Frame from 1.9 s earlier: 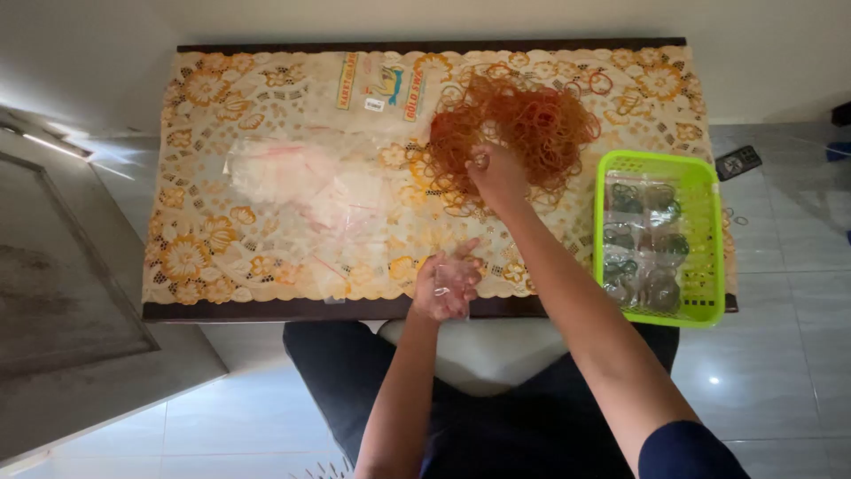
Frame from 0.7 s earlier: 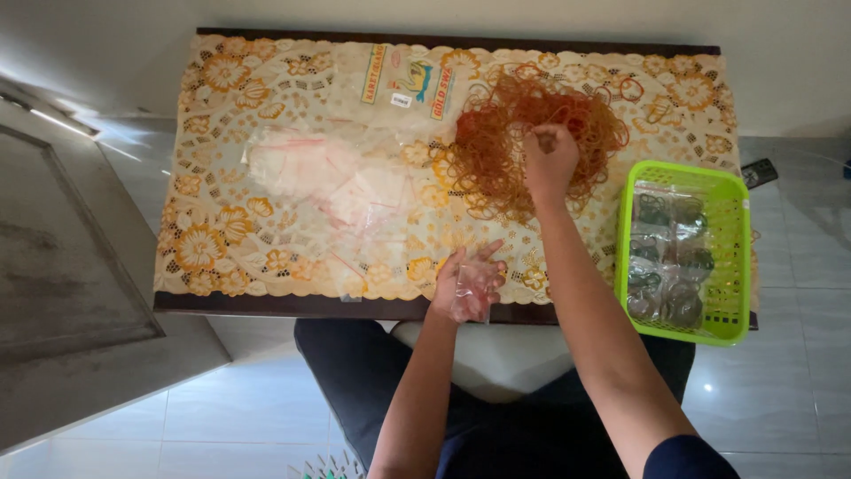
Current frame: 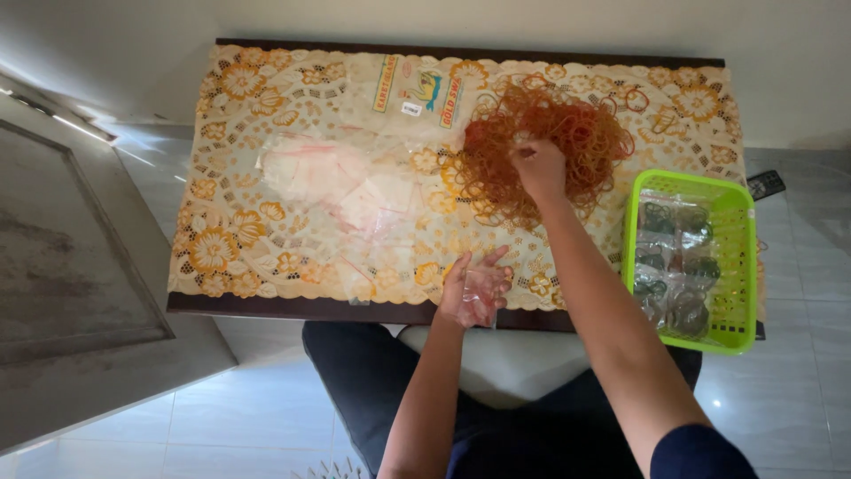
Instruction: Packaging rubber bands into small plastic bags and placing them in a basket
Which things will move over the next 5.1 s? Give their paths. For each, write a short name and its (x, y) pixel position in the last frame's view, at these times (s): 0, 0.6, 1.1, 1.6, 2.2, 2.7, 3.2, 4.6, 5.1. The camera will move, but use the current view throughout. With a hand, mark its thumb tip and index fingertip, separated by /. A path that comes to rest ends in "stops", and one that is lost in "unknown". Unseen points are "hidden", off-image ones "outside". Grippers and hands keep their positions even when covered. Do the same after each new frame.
small clear plastic bag with red rubber bands: (480, 294) (479, 298) (480, 307) (482, 312) (480, 312) (486, 310) (486, 318) (499, 315) (504, 315)
red rubber band: (520, 152) (516, 240) (511, 277) (520, 302) (516, 304) (528, 289) (500, 299) (522, 304) (519, 297)
left hand: (467, 253)/(507, 249) (464, 255)/(505, 249) (470, 264)/(513, 260) (468, 265)/(514, 258) (470, 265)/(515, 263) (474, 261)/(523, 263) (486, 264)/(521, 284) (497, 281)/(524, 302) (505, 287)/(524, 307)
right hand: (514, 154)/(516, 149) (525, 236)/(523, 230) (528, 271)/(525, 267) (527, 302)/(518, 305) (520, 307)/(516, 314) (546, 285)/(541, 279) (510, 295)/(501, 291) (523, 303)/(522, 306) (522, 300)/(523, 299)

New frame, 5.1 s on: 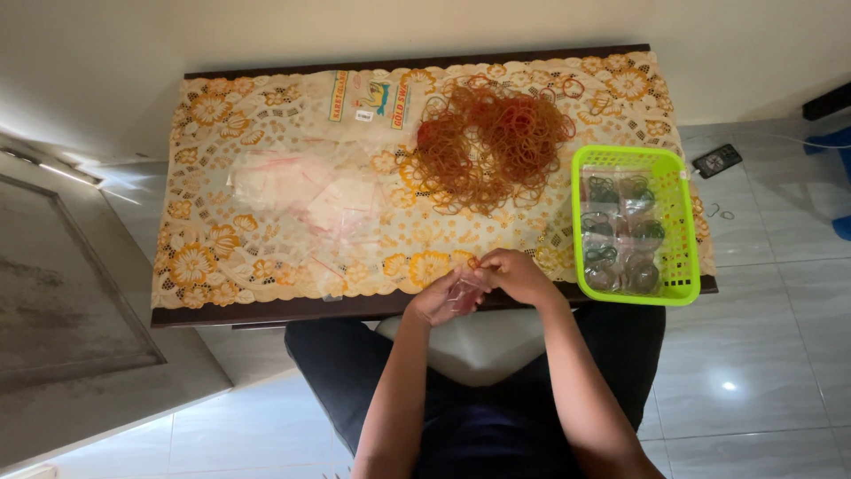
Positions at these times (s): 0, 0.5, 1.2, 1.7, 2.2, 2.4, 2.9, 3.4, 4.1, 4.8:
small clear plastic bag with red rubber bands: (464, 289) (465, 292) (460, 296) (461, 292) (461, 295) (462, 294) (459, 295) (462, 291) (477, 272) (482, 278)
left hand: (462, 261)/(483, 279) (469, 271)/(482, 284) (474, 268)/(479, 285) (464, 266)/(473, 285) (466, 266)/(470, 286) (466, 264)/(471, 283) (459, 268)/(470, 282) (460, 259)/(474, 282) (477, 274)/(484, 276) (473, 277)/(474, 270)
right hand: (476, 270)/(479, 271) (476, 281)/(476, 282) (459, 274)/(462, 284) (472, 270)/(474, 286) (471, 281)/(466, 297) (471, 268)/(467, 292) (465, 275)/(470, 293) (471, 272)/(473, 290) (473, 276)/(481, 259) (490, 280)/(492, 268)

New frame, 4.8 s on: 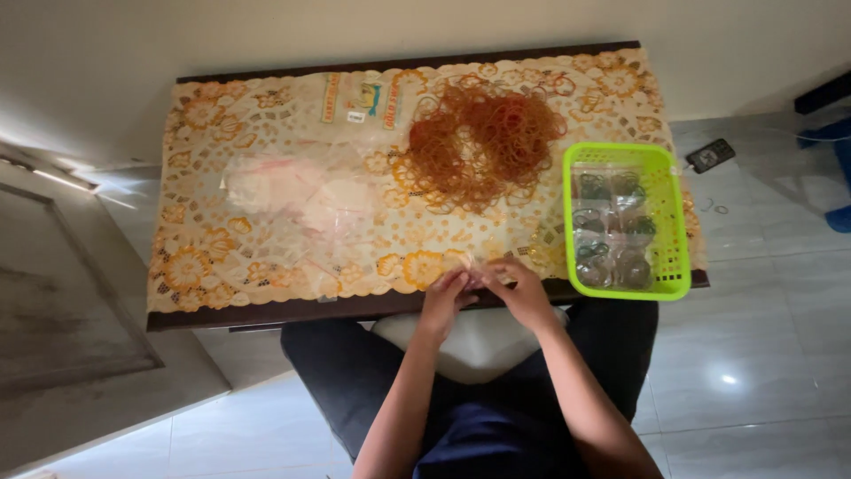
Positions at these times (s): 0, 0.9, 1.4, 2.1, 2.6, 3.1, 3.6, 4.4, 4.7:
small clear plastic bag with red rubber bands: (475, 274) (474, 299) (471, 299) (497, 288) (505, 289) (510, 288) (589, 249) (598, 184) (599, 183)
left hand: (466, 274)/(468, 267) (483, 289)/(475, 285) (481, 293)/(476, 288) (496, 275)/(499, 277) (504, 281)/(507, 280) (502, 278)/(516, 274) (590, 217)/(589, 234) (582, 200)/(592, 179) (600, 194)/(601, 175)
right hand: (482, 276)/(485, 264) (484, 283)/(486, 279) (481, 282)/(481, 280) (512, 266)/(503, 278) (530, 253)/(513, 269) (531, 255)/(520, 272) (600, 246)/(599, 242) (606, 193)/(615, 167) (590, 211)/(605, 173)

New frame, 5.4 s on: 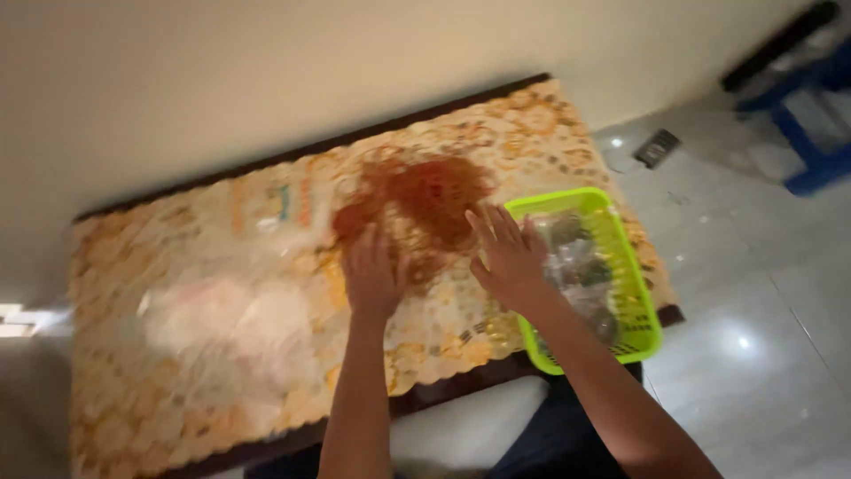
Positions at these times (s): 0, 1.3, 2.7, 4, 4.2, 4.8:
small empty clear plastic bag: hidden hidden (257, 324) (436, 322) (423, 328) (422, 343)
left hand: (405, 257)/(387, 234) (247, 366)/(206, 359) (241, 369)/(200, 364) (310, 363)/(315, 358) (416, 345)/(418, 335) (415, 340)/(419, 349)
right hand: (474, 260)/(467, 215) (225, 339)/(217, 320) (233, 311)/(233, 295) (429, 329)/(436, 313) (438, 329)/(437, 318) (428, 333)/(425, 332)

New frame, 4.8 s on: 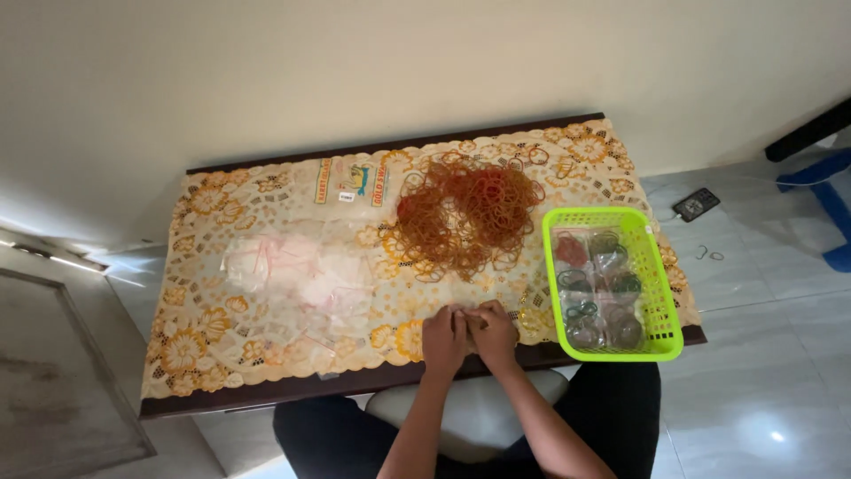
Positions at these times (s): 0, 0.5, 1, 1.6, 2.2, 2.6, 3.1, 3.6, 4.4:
left hand: (461, 306)/(462, 317) (455, 308)/(458, 313) (461, 313)/(458, 308) (464, 308)/(459, 320) (463, 308)/(460, 319) (465, 314)/(457, 325) (459, 315)/(458, 324) (465, 320)/(456, 330) (444, 321)/(443, 311)

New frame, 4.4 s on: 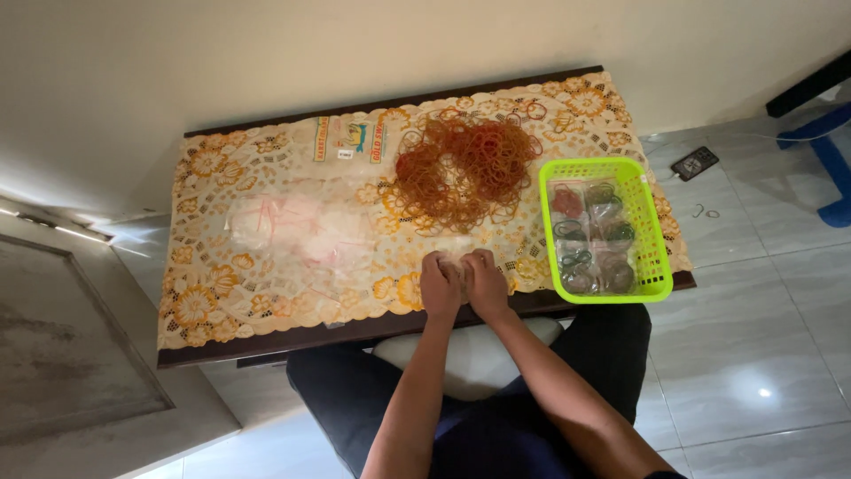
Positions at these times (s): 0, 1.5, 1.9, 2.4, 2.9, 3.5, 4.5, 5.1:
small empty clear plastic bag: (455, 258) (463, 262) (471, 270) (472, 268) (461, 263) (463, 264) (423, 263) (426, 263)
left hand: (443, 265)/(442, 256) (457, 270)/(453, 257) (471, 292)/(483, 254) (459, 295)/(478, 255) (468, 283)/(467, 247) (474, 282)/(470, 243) (403, 242)/(431, 241) (405, 242)/(436, 235)
right hand: (465, 263)/(462, 261) (474, 260)/(478, 259) (475, 260)/(480, 258) (476, 260)/(479, 264) (472, 261)/(471, 264) (474, 260)/(473, 259) (482, 192)/(480, 188) (487, 173)/(490, 174)

